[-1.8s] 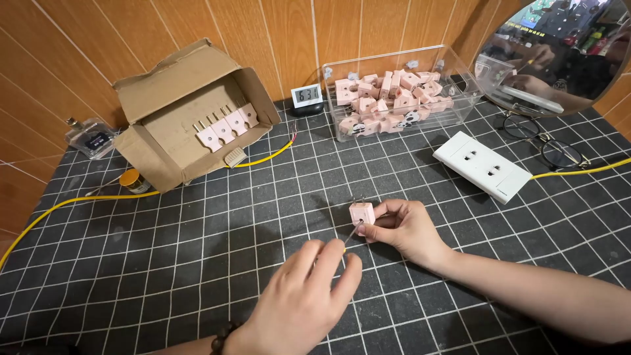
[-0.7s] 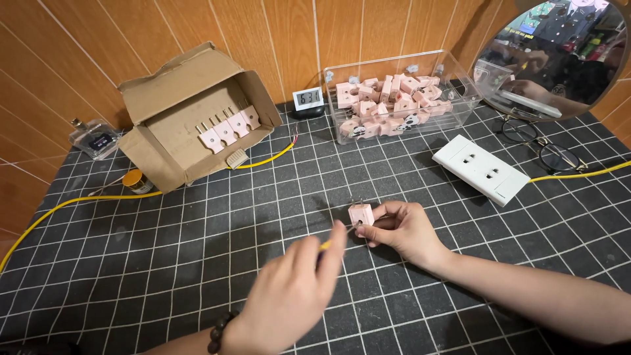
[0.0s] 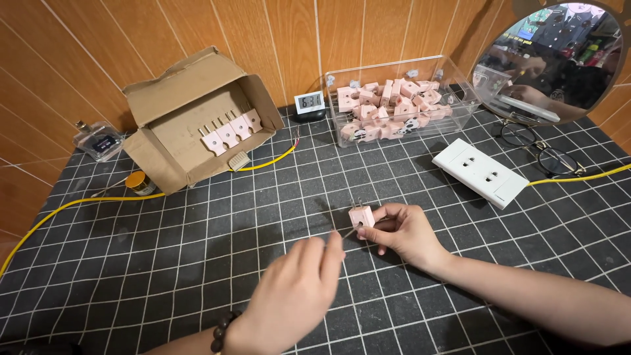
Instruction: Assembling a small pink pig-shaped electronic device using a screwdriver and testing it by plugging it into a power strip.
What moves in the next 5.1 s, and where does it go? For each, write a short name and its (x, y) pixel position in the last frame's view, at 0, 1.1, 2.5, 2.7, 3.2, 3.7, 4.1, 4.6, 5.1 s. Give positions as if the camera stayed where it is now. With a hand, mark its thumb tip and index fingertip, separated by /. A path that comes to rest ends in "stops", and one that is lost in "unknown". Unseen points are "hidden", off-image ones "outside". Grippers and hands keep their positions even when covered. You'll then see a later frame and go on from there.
yellow-handled screwdriver: (341, 238) (343, 246) (332, 233) (328, 215) (343, 229) (342, 238) (325, 214) (321, 219) (321, 219)
pink two-pin plug: (361, 218) (405, 199) (381, 192) (395, 181) (390, 186) (384, 198) (392, 184) (327, 206) (274, 185)
left hand: (339, 255)/(335, 232) (342, 242)/(368, 249) (343, 239)/(337, 232) (333, 226)/(345, 211) (338, 232)/(355, 232) (343, 250)/(343, 231) (321, 223)/(323, 213) (313, 208)/(311, 194) (192, 146)/(195, 145)
right hand: (361, 232)/(365, 229) (395, 220)/(414, 204) (380, 212)/(382, 194) (385, 196)/(388, 179) (380, 203)/(375, 179) (378, 214)/(379, 194) (381, 195)/(386, 180) (357, 253)/(357, 199) (361, 244)/(352, 214)

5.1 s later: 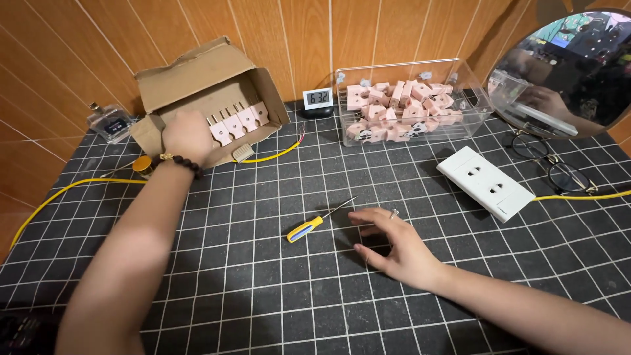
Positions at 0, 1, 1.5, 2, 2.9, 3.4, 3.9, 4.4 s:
yellow-handled screwdriver: (315, 222) (315, 222) (315, 222) (315, 222) (318, 230) (317, 226) (325, 228) (326, 213)
pink two-pin plug: (275, 181) (202, 143) stops
pink plug shell half: hidden hidden hidden hidden (372, 223) (381, 218) (383, 210) (388, 207)
left hand: (199, 135)/(203, 134) (329, 240)/(340, 211) (334, 243)/(335, 217) (333, 242)/(329, 216) (321, 238)/(314, 225) (308, 226)/(329, 226) (324, 240)/(328, 222) (315, 218)/(326, 218)
right hand: (357, 247)/(350, 216) (361, 238)/(352, 236) (375, 88)/(392, 99) (391, 111)/(398, 112) (382, 211)/(356, 199) (392, 213)/(364, 202) (386, 223)/(378, 193) (390, 216)/(388, 189)

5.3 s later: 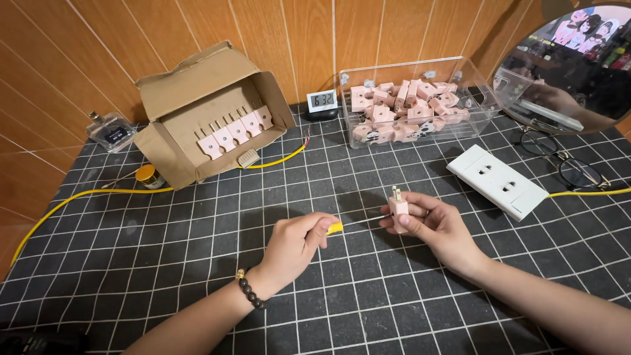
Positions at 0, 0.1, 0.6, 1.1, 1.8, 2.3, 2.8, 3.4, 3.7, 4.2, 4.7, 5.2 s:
pink plug shell half: (397, 213) (401, 210) (400, 212) (396, 217) (396, 217) (396, 214) (394, 216) (407, 202) (405, 197) (401, 210) (395, 208) (398, 205)
left hand: (328, 220)/(338, 221) (339, 231)/(344, 217) (336, 226)/(345, 223) (323, 218)/(334, 220) (327, 219)/(337, 216) (342, 232)/(344, 217) (333, 222)/(341, 215) (329, 218)/(335, 215) (330, 216)/(334, 214) (326, 215)/(334, 213) (328, 219)/(336, 215) (337, 229)/(341, 219)
right hand: (400, 217)/(393, 193) (401, 213)/(394, 192) (401, 213)/(393, 193) (397, 219)/(389, 199) (397, 217)/(389, 200) (398, 211)/(389, 199) (395, 214)/(387, 202) (404, 202)/(404, 185) (403, 213)/(409, 183) (408, 196)/(386, 198) (392, 225)/(392, 194) (400, 209)/(406, 194)

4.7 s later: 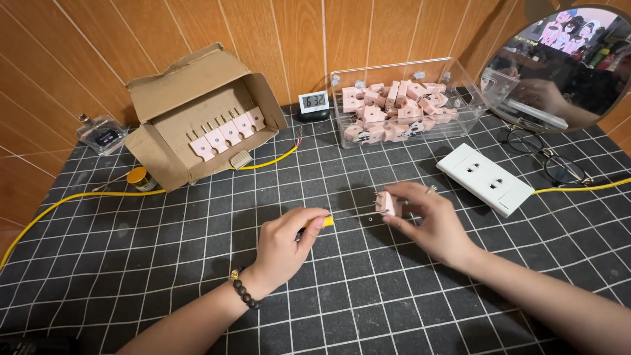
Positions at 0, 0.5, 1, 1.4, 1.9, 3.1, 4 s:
pink plug shell half: (385, 204) (388, 202) (393, 204) (401, 183) (393, 187) stops
pink plug shell half: hidden (403, 197) (404, 193) (418, 187) (427, 163) (424, 174) (424, 174)
left hand: (321, 217)/(328, 213) (330, 227)/(334, 217) (325, 227)/(330, 218) (326, 228)/(331, 219) stops
right hand: (384, 222)/(383, 192) (391, 207)/(397, 192) (399, 193)/(386, 184) (402, 198)/(404, 169) (427, 162)/(423, 151) (399, 198)/(393, 186) (384, 220)/(384, 212)

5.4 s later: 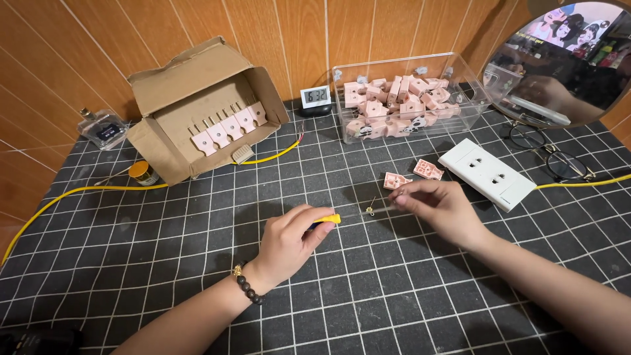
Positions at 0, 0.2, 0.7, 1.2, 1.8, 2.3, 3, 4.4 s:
metal plug pin: (392, 202) (396, 201) (399, 202) (399, 202) (396, 203) (398, 200) (399, 200) (383, 215)
left hand: (330, 222)/(334, 212) (331, 222)/(333, 210) (331, 223)/(338, 215) (340, 232)/(343, 211) (325, 219)/(335, 217) (334, 221)/(340, 211) (336, 223)/(342, 210) (326, 214)/(332, 215)
right hand: (395, 201)/(390, 195) (403, 195)/(396, 192) (401, 202)/(392, 197) (398, 206)/(393, 199) (395, 207)/(392, 202) (396, 205)/(391, 200) (397, 203)/(393, 198) (388, 212)/(386, 203)

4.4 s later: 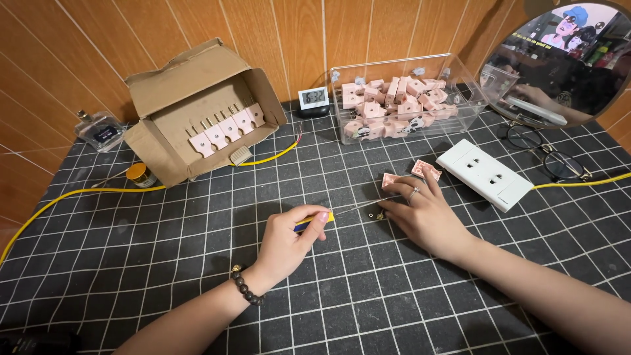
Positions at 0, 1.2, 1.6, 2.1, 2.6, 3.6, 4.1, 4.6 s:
yellow-handled screwdriver: (328, 216) (332, 218) (334, 220) (336, 225) (333, 216) (332, 223) (333, 218) (339, 225)
left hand: (324, 215)/(331, 216) (330, 221)/(336, 211) (332, 222)/(339, 214) (328, 223)/(339, 217) (331, 222)/(338, 200) (329, 219)/(331, 202) (332, 224)/(336, 211) (332, 233)/(341, 218)
right hand: (387, 212)/(384, 204) (400, 196)/(391, 187) (397, 201)/(387, 194) (395, 206)/(390, 202) (397, 205)/(391, 199) (399, 194)/(392, 188) (399, 199)/(390, 192) (399, 208)/(394, 203)

